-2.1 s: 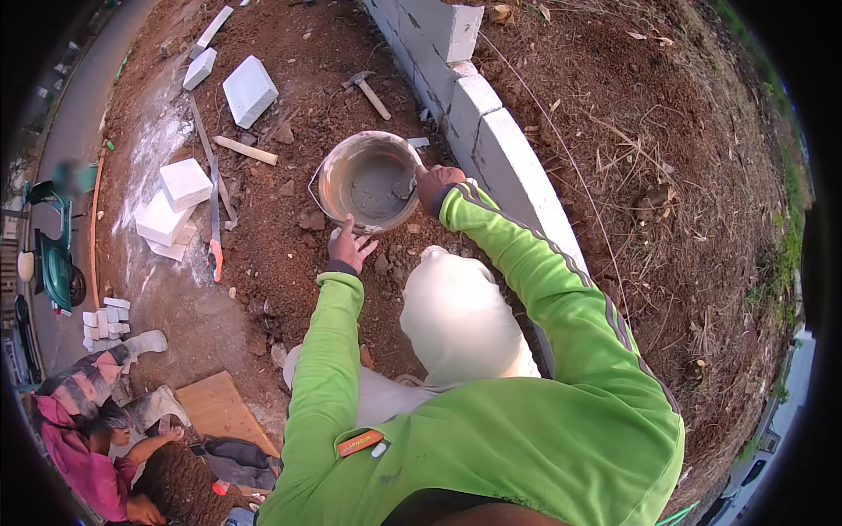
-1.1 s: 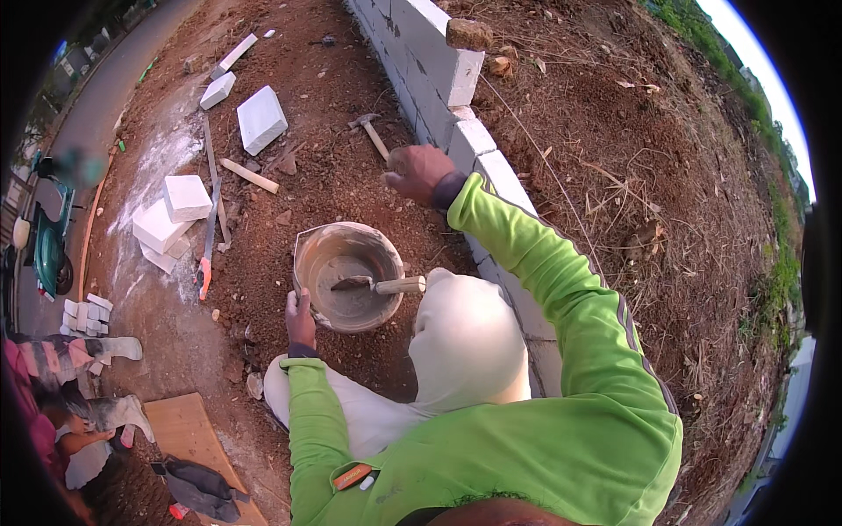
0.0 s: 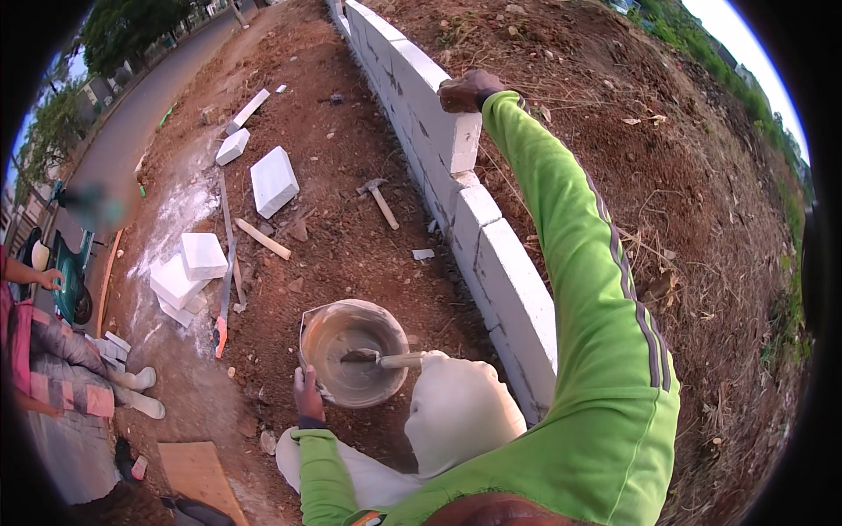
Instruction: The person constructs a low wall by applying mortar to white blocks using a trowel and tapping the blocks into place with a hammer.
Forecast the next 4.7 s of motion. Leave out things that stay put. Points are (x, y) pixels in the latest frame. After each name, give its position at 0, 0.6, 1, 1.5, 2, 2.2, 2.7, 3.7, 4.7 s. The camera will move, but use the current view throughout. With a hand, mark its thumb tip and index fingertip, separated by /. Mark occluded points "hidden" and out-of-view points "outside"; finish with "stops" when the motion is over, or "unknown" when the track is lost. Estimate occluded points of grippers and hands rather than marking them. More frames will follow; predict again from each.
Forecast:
mortar bucket: (354, 352) (356, 350) (361, 350) (366, 355) (368, 355) (370, 354) (371, 359) (370, 355) (365, 354)
trowel with wooden handle: (382, 359) (382, 359) (384, 356) (394, 350) (432, 346) (406, 370) (394, 363) (396, 378) (475, 179)
left hand: (308, 367)/(314, 368) (311, 363)/(314, 359) (315, 348)/(316, 340) (332, 349)/(333, 334) (327, 348)/(332, 335) (332, 347)/(335, 333) (330, 354)/(335, 341) (320, 350)/(329, 338) (313, 350)/(320, 339)
right hand: (442, 92)/(464, 92) (442, 74)/(465, 52) (409, 373)/(397, 349) (419, 361)/(417, 345) (440, 348)/(454, 334) (416, 368)/(438, 362) (407, 369)/(411, 361) (417, 377)/(413, 386) (486, 195)/(490, 195)

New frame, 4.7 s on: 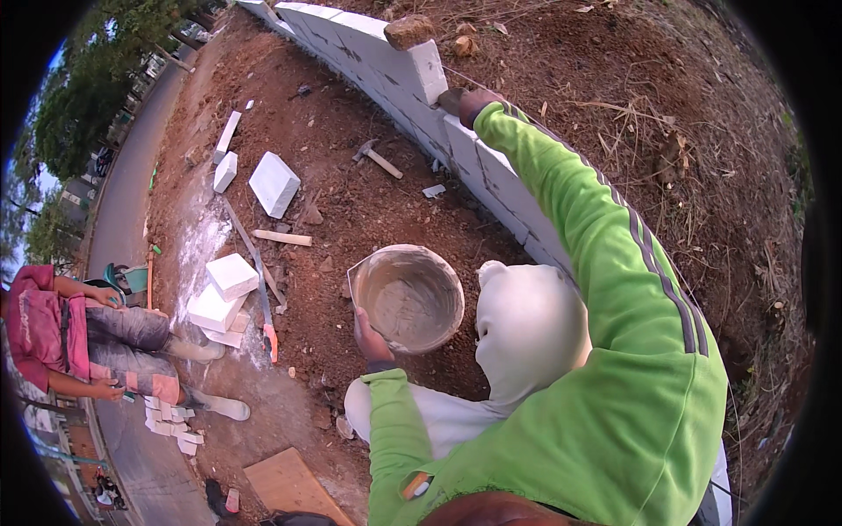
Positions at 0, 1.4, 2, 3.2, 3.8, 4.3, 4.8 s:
trowel with wooden handle: (455, 101) (498, 124) (498, 128) (503, 137) (508, 142) (483, 156) (449, 263)
left hand: (356, 310)/(361, 299) (355, 307)/(361, 296) (358, 303)/(363, 292) (362, 301)/(367, 291) (366, 301)/(369, 291) (371, 300)/(372, 289) (385, 300)/(383, 287)
right hand: (471, 111)/(475, 111) (513, 142)/(517, 141) (513, 150)/(515, 144) (517, 160)/(517, 146) (526, 164)/(527, 150) (500, 185)/(501, 171) (474, 268)/(475, 262)

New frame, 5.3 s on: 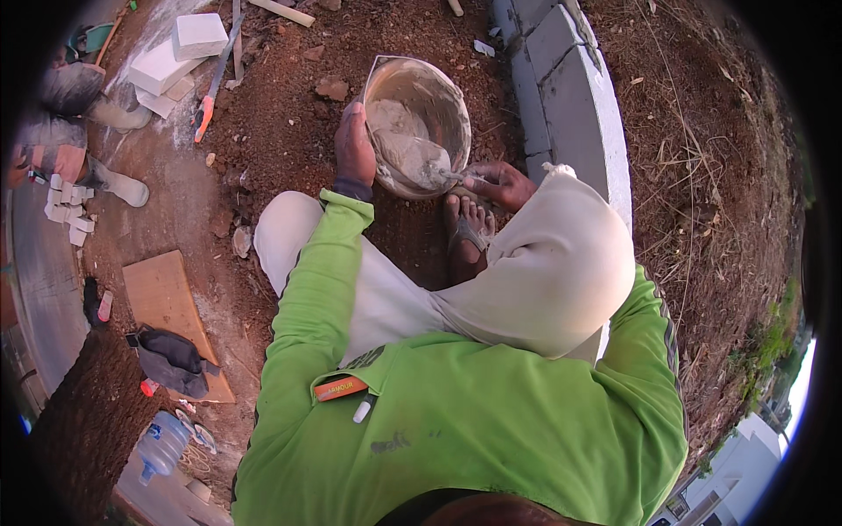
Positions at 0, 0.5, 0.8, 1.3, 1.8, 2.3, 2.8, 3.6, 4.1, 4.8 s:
trowel with wooden handle: (445, 174) (588, 89) (622, 81) (625, 84) (624, 79) (468, 130) (440, 173) (585, 108) (634, 126) (637, 159)
left hand: (357, 107)/(370, 96) (349, 108)/(361, 99) (353, 105)/(361, 96) (360, 105)/(367, 97) (358, 104)/(364, 96) (377, 110)/(381, 99) (358, 108)/(370, 103) (353, 107)/(361, 100) (359, 102)/(366, 94) (367, 102)/(371, 95)
right hand: (468, 182)/(461, 184) (595, 116)/(586, 115) (622, 112)/(620, 102) (620, 112)/(622, 106) (620, 109)/(620, 102) (488, 153)/(488, 142) (461, 189)/(455, 184) (595, 127)/(579, 131) (632, 146)/(630, 151) (634, 191)/(633, 183)

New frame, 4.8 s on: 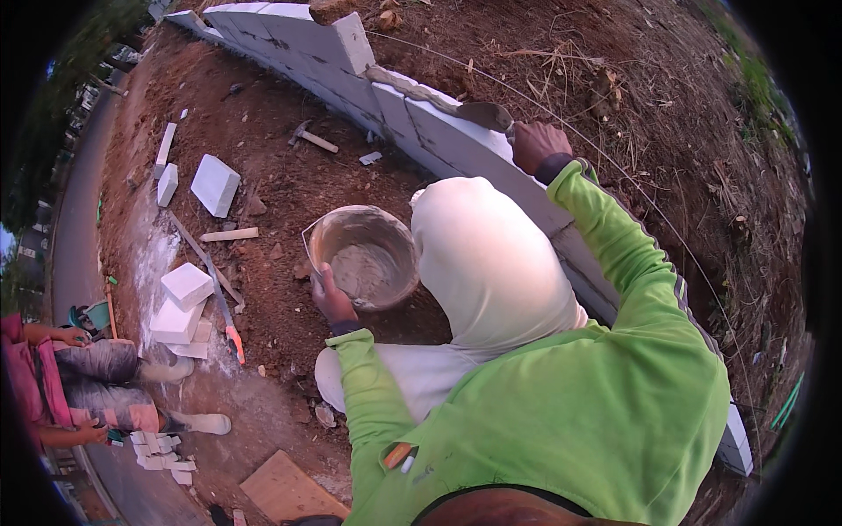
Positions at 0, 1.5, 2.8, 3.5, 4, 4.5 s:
trowel with wooden handle: (504, 125) (406, 265) (546, 149) (535, 164) (472, 209) (398, 264)
right hand: (525, 146)/(521, 142) (421, 267)/(422, 266) (558, 169)/(567, 169) (542, 194)/(547, 180) (430, 241)/(431, 229) (437, 271)/(440, 245)

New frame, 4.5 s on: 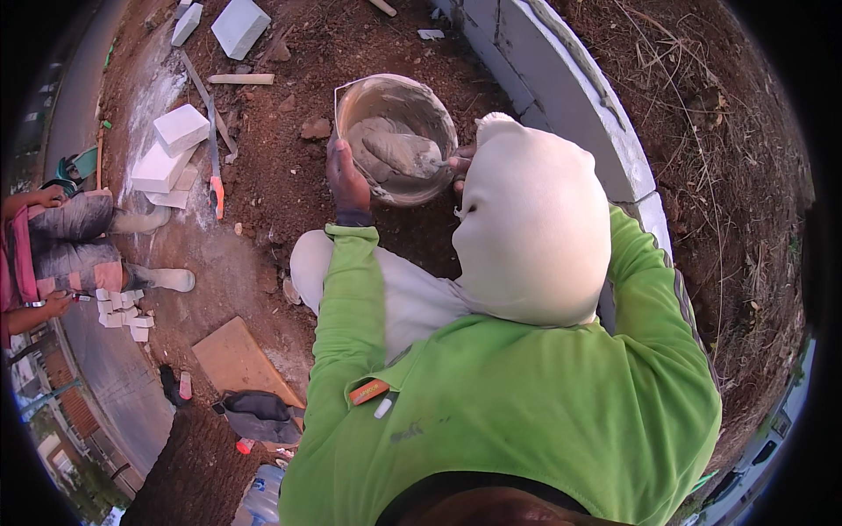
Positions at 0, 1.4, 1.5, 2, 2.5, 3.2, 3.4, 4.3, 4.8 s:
mortar bucket: (396, 139) (390, 134) (391, 131) (389, 133) (389, 133) (392, 132) (396, 132) (384, 134) (381, 130)
trowel with wooden handle: (437, 162) (670, 196) (667, 194) (662, 185) (661, 187) (457, 157) (410, 157) (571, 141) (676, 215)
left hand: (336, 144)/(347, 132) (338, 132)/(339, 123) (338, 131)/(339, 121) (340, 134)/(340, 124) (346, 135)/(346, 126) (355, 147)/(352, 136) (352, 139)/(351, 128) (336, 139)/(338, 130) (331, 135)/(335, 128)
right hand: (482, 189)/(495, 159) (662, 228)/(672, 223) (660, 226)/(670, 219) (655, 215)/(665, 205) (652, 216)/(666, 205) (479, 144)/(489, 141) (487, 144)/(497, 142) (593, 163)/(574, 172) (667, 242)/(676, 236)

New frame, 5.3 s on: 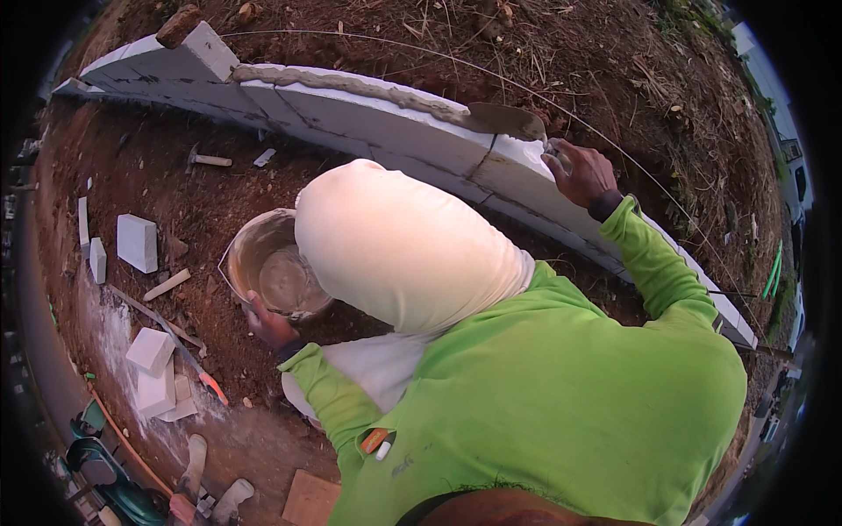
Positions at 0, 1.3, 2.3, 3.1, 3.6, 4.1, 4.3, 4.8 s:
mortar bucket: (278, 266) (276, 284) (262, 310) stops
trowel with wooden handle: (534, 133) (289, 239) (269, 276) (267, 269) (254, 276) (245, 275) (244, 271) (235, 270)
left hand: (249, 295)/(250, 286) (254, 313)/(254, 307) (191, 356)/(189, 372) (225, 359)/(218, 369) (221, 352)/(211, 363) (217, 364)/(207, 371) (245, 370)/(232, 374) (255, 363)/(248, 366)
right hand: (548, 158)/(554, 145) (309, 234)/(304, 224) (292, 259)/(291, 260) (299, 269)/(288, 268) (281, 269)/(273, 269) (267, 266)/(261, 269) (265, 262)/(264, 264) (267, 260)/(255, 254)

